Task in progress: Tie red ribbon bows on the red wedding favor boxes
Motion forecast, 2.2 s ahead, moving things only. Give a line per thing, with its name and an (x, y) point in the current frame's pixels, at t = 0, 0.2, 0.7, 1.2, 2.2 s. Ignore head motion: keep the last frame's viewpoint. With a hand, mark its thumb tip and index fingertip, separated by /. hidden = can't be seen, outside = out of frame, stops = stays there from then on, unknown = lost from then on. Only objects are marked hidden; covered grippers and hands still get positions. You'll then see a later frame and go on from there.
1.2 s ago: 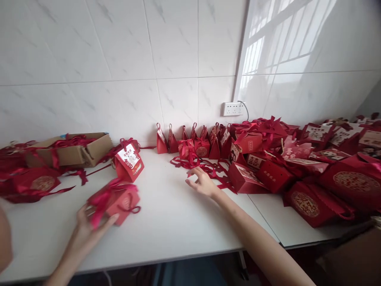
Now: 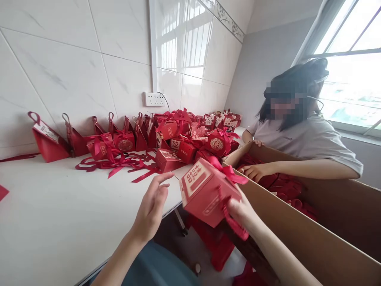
red favor box with ribbon bow and red cord handles: (210, 191) (216, 187) (233, 188) (265, 191) (286, 166)
left hand: (166, 186)/(172, 175) (193, 182)/(191, 174) (233, 185)/(230, 189) (280, 216)/(287, 220) (300, 175)/(302, 177)
right hand: (229, 195)/(215, 175) (218, 208)/(232, 170) (235, 205)/(251, 174) (263, 210)/(292, 184) (285, 183)/(315, 158)

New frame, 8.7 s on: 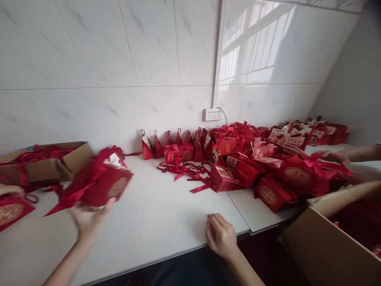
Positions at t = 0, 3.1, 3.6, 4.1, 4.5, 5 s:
red petal-top favor box with gold rope handles and ribbon: (102, 184) (174, 204) (173, 206) (172, 207) (170, 207) (171, 210)
left hand: (121, 191)/(90, 182) (158, 180)/(164, 187) unknown

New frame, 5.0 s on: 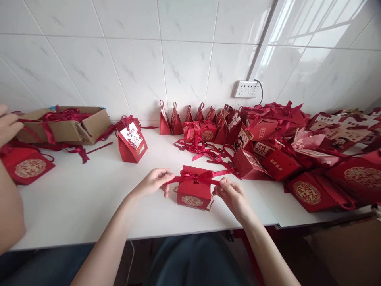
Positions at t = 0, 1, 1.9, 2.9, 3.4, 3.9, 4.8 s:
red petal-top favor box with gold rope handles and ribbon: (195, 188) (199, 204) (198, 200) (191, 211) (202, 213) (201, 212) (202, 215)
left hand: (175, 174)/(168, 183) (121, 145)/(124, 155) (191, 189)/(192, 188) (190, 194)/(192, 200) (194, 186)/(195, 191) (196, 197)/(198, 197) (157, 154)/(154, 163)
right hand: (221, 179)/(223, 192) (298, 152)/(286, 168) (205, 185)/(198, 188) (198, 194)/(198, 200) (201, 199)/(206, 200) (209, 197)/(208, 197) (204, 193)/(212, 200)

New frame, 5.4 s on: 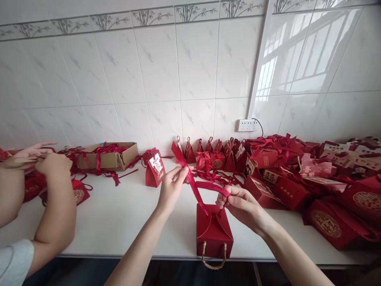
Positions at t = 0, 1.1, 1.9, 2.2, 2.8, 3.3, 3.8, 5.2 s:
left hand: (188, 167)/(192, 169) (203, 163)/(200, 172) (212, 171)/(212, 166) (211, 171)/(209, 162) (208, 172)/(209, 162) (223, 174)/(221, 170) (225, 168)/(223, 172) (224, 172)/(224, 174)
right hand: (228, 198)/(225, 202) (218, 180)/(215, 185) (226, 175)/(222, 181) (227, 174)/(224, 179) (230, 180)/(228, 186) (223, 176)/(220, 180) (227, 169)/(224, 174) (222, 183)/(223, 178)

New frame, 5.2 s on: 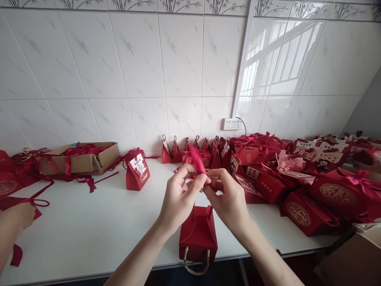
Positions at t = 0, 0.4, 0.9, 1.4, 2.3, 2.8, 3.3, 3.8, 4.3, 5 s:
red petal-top favor box with gold rope handles and ribbon: (198, 235) (201, 237) (201, 237) (201, 233) (203, 233) (205, 232) (204, 234) (200, 238) (201, 238) (204, 241)
left hand: (206, 174)/(206, 176) (203, 173)/(203, 177) (194, 170)/(195, 171) (179, 180)/(175, 183) (163, 197)/(161, 200) (184, 211)/(187, 208) (192, 237)/(181, 247) (184, 234)/(175, 248) (182, 226)/(175, 248) (182, 230)/(178, 253)
right hand: (205, 185)/(206, 180) (207, 188)/(201, 175) (219, 174)/(222, 168) (251, 206)/(259, 208) (294, 269)/(304, 279) (243, 244)/(238, 249) (219, 228)/(226, 240) (212, 230)/(223, 236) (218, 229)/(226, 244) (221, 236)/(230, 244)

